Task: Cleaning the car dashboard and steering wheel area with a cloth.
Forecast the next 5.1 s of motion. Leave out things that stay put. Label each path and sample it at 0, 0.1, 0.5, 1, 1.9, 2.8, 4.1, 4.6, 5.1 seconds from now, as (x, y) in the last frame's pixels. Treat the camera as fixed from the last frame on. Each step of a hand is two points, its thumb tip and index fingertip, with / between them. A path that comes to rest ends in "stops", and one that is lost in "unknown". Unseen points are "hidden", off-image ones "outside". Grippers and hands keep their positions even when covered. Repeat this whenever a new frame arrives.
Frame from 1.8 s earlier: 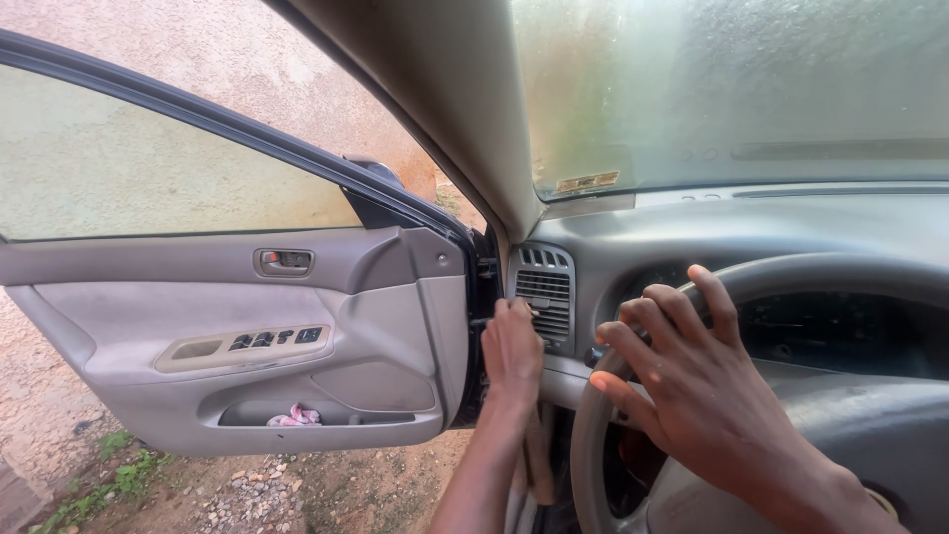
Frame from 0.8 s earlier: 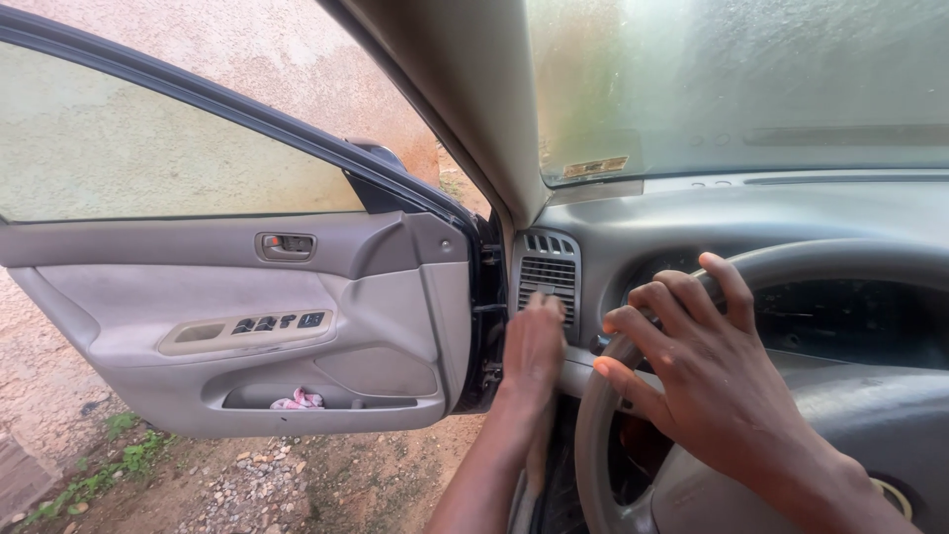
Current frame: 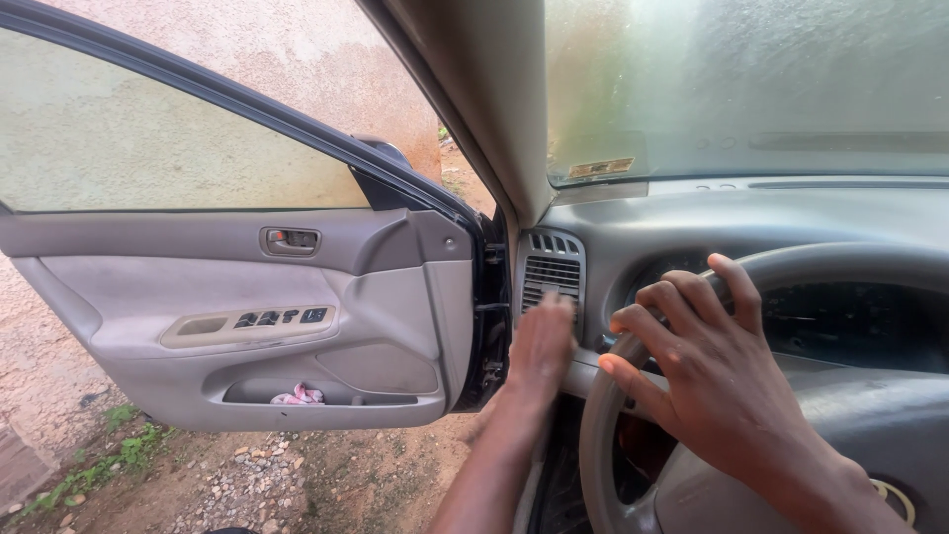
brown cleaning cloth: (480, 426) (497, 398) (545, 463) (548, 432) (536, 419) (542, 428) (481, 441) (483, 400) (539, 463)
left hand: (549, 324)/(555, 317) (562, 325)/(571, 318) (547, 328)/(555, 324) (556, 316)/(554, 309) (551, 291)/(537, 291) (543, 321)/(552, 307) (557, 325)/(567, 318) (551, 318)/(559, 316) (522, 329)/(525, 324)

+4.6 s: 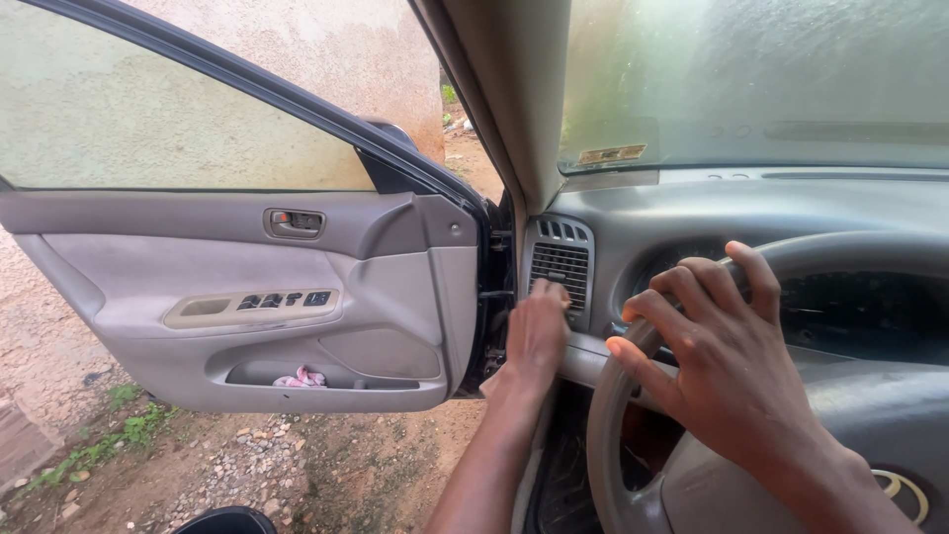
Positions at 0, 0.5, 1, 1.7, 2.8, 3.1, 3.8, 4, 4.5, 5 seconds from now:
brown cleaning cloth: (491, 386) (546, 448) (535, 429) (537, 433) (543, 421) (541, 451) (527, 426) (494, 397) (564, 435) (584, 341)
left hand: (560, 305)/(568, 303) (530, 316)/(534, 311) (544, 301)/(546, 294) (539, 310)/(543, 309) (554, 307)/(557, 308) (560, 308)/(564, 309) (518, 301)/(526, 279) (579, 315)/(576, 295) (571, 298)/(567, 287) (603, 222)/(589, 219)
right hand: (613, 351)/(634, 317) (608, 351)/(630, 318) (606, 353)/(623, 312) (603, 350)/(625, 318) (608, 350)/(630, 314) (607, 351)/(628, 315) (610, 350)/(631, 316) (611, 352)/(631, 316) (611, 348)/(634, 313) (655, 264)/(667, 228)

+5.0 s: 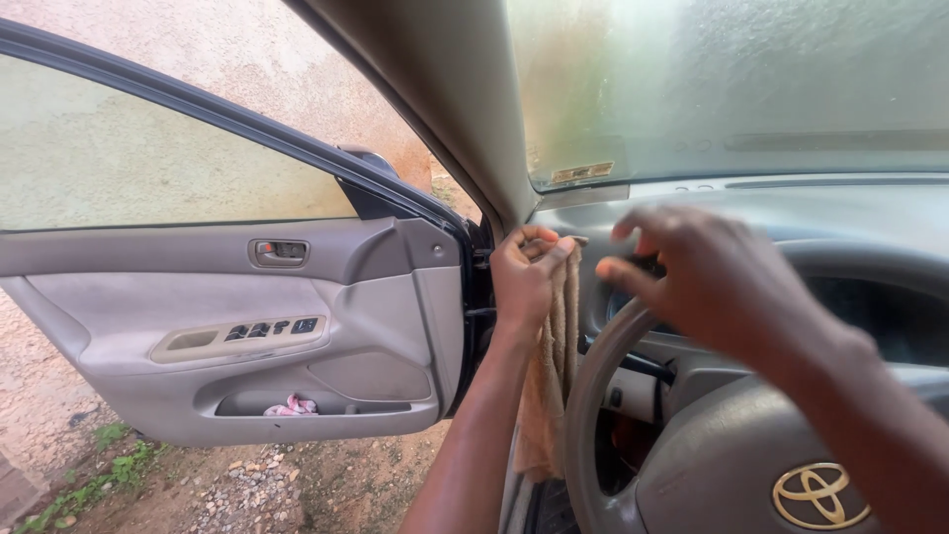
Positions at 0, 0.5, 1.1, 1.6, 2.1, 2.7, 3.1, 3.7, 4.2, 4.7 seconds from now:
brown cleaning cloth: (552, 356) (588, 320) (616, 269) (607, 266) (687, 228) (762, 257) (814, 225) (904, 275) (907, 260) outside
left hand: (565, 240)/(553, 237) (612, 232)/(596, 226) (581, 252)/(547, 280) (610, 164)/(621, 173) (636, 239)/(637, 241) (881, 185)/(832, 205) (835, 245)/(780, 258) (905, 251)/(843, 266) (924, 256)/(853, 269) (892, 266)/(820, 277)
right hand: (607, 281)/(620, 245) (617, 248)/(633, 250) (703, 144)/(686, 163) (634, 236)/(622, 211) (729, 160)/(714, 157) (793, 225)/(780, 219) (857, 208)/(853, 218) (825, 217)/(810, 223) (824, 214)/(812, 218) (866, 233)/(861, 227)

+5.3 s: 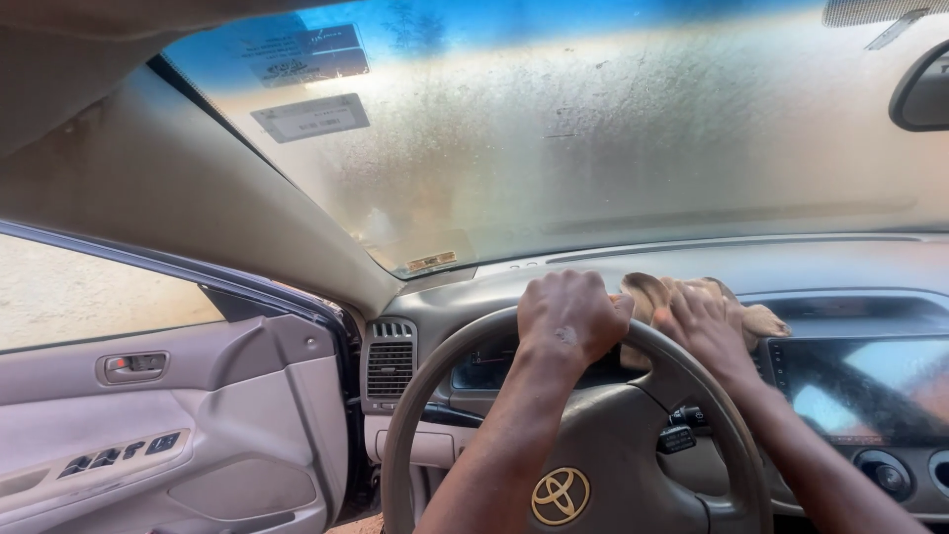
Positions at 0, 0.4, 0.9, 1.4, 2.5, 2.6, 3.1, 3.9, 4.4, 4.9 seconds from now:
brown cleaning cloth: (704, 309) (708, 300) (665, 343) (602, 348) (623, 358) (598, 361) (569, 360) (552, 346) (575, 348) (597, 362)
left hand: (619, 298)/(589, 323) (628, 295)/(593, 314) (626, 297)/(595, 319) (562, 345)/(569, 312) (618, 370)/(607, 351) (590, 367)/(588, 357) (573, 377)/(558, 345) (503, 329)/(501, 307) (567, 350)/(568, 318) (564, 365)/(578, 345)
right hand: (660, 319)/(672, 287) (621, 341)/(625, 271) (639, 369)/(644, 316) (664, 429)/(661, 381) (641, 372)/(633, 345) (641, 374)/(619, 348) (606, 380)/(581, 350) (602, 364)/(583, 334) (596, 371)/(589, 346) (630, 371)/(620, 348)

